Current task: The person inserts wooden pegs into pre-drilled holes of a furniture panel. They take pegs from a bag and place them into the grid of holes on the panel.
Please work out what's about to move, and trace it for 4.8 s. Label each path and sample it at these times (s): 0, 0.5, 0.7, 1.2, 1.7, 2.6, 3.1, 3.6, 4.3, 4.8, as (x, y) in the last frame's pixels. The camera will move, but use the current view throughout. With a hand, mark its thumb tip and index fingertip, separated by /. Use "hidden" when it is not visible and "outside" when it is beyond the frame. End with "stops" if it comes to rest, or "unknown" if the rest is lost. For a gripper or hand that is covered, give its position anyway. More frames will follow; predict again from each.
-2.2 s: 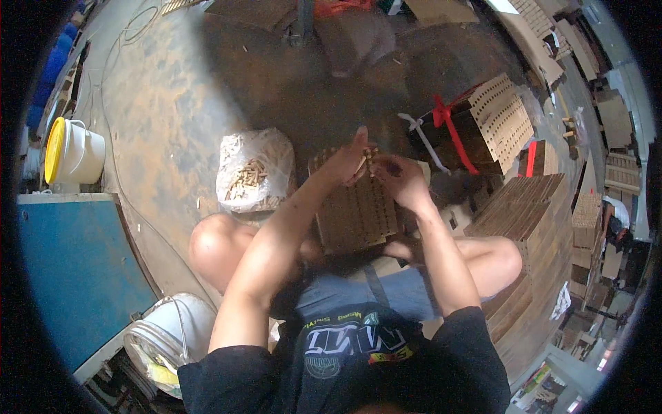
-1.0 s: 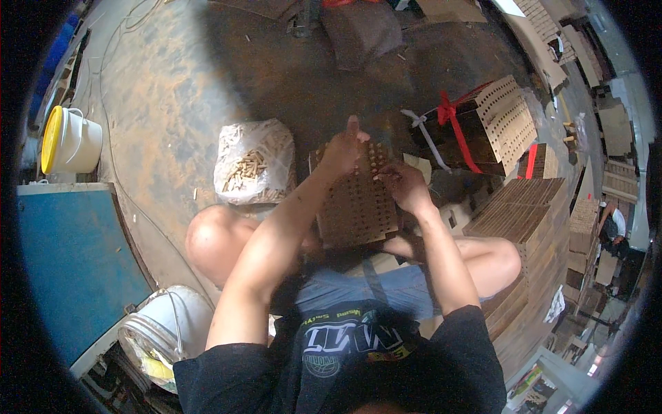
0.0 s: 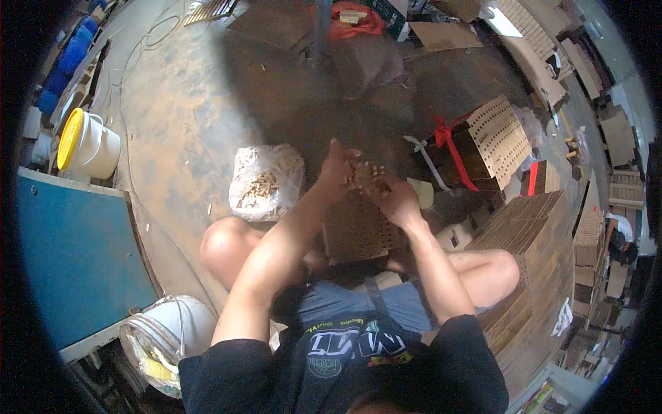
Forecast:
handful of wooden pegs: (351, 176) (366, 180) (363, 175) (361, 167) (368, 172) (361, 158) (370, 157) (336, 178) (339, 166) (350, 164)
small wooden peg: hidden (374, 174) (387, 181) (365, 198) hidden hidden hidden hidden hidden hidden
small wooden peg: hidden hidden hidden hidden (367, 181) (359, 198) hidden hidden hidden hidden
left hand: (333, 139)/(358, 153) (365, 157)/(370, 159) (370, 170)/(367, 167) (357, 148)/(363, 155) (366, 153)/(369, 166) (359, 149)/(363, 147) (373, 143)/(375, 150) (339, 170)/(333, 172) (340, 174)/(341, 170) (356, 153)/(348, 161)
right hand: (379, 200)/(374, 186) (378, 183)/(378, 175) (394, 181)/(393, 177) (370, 197)/(364, 191) (370, 178)/(375, 174) (362, 198)/(361, 193) (357, 191)/(357, 189) (353, 200)/(353, 190) (348, 197)/(350, 194) (344, 201)/(342, 198)

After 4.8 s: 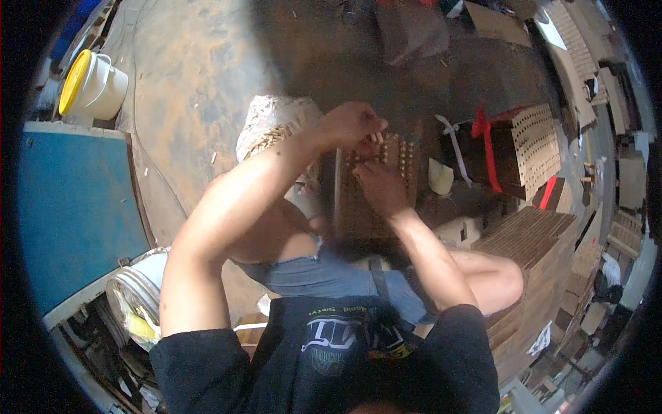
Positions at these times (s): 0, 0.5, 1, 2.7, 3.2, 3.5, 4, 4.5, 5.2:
handful of wooden pegs: (376, 137) (374, 145) (362, 124) hidden hidden hidden hidden hidden hidden
handful of wooden pegs: hidden hidden hidden hidden hidden hidden hidden (270, 136) (267, 121)
small wooden peg: hidden (377, 152) (350, 175) hidden hidden hidden hidden hidden hidden
left hand: (386, 127)/(375, 133) (378, 142)/(371, 145) (364, 118)/(367, 121) (396, 137)/(388, 132) (265, 107)/(272, 117) (280, 137)/(271, 132) (287, 133)/(280, 132) (278, 134)/(263, 132) (282, 95)/(278, 109)
right hand: (361, 175)/(359, 171) (378, 155)/(379, 150) (355, 169)/(358, 163) (408, 182)/(409, 176) (400, 184)/(401, 179) (374, 196)/(378, 192) (364, 201)/(367, 195) (364, 194)/(367, 188) (379, 180)/(381, 174)

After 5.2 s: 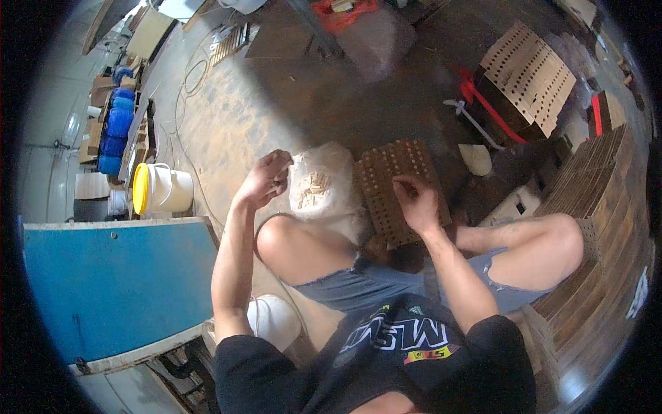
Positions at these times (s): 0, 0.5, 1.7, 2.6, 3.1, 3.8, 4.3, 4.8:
handful of wooden pegs: (281, 174) (391, 178) (398, 170) (381, 155) (385, 155) (394, 165) (390, 151) (389, 162)
small wooden peg: hidden hidden hidden hidden hidden (405, 160) (401, 179) hidden
left hand: (283, 152)/(286, 162) (399, 178)/(393, 172) (400, 162)/(401, 171) (384, 146)/(387, 154) (388, 152)/(390, 157) (398, 166)/(400, 164) (387, 142)/(392, 145) (394, 152)/(400, 150)
right hand: (398, 185)/(398, 179) (401, 189)/(402, 182) (433, 179)/(427, 172) (412, 181)/(412, 175) (407, 178)/(402, 170) (412, 157)/(414, 156) (402, 163)/(399, 157) (401, 165)/(399, 156)

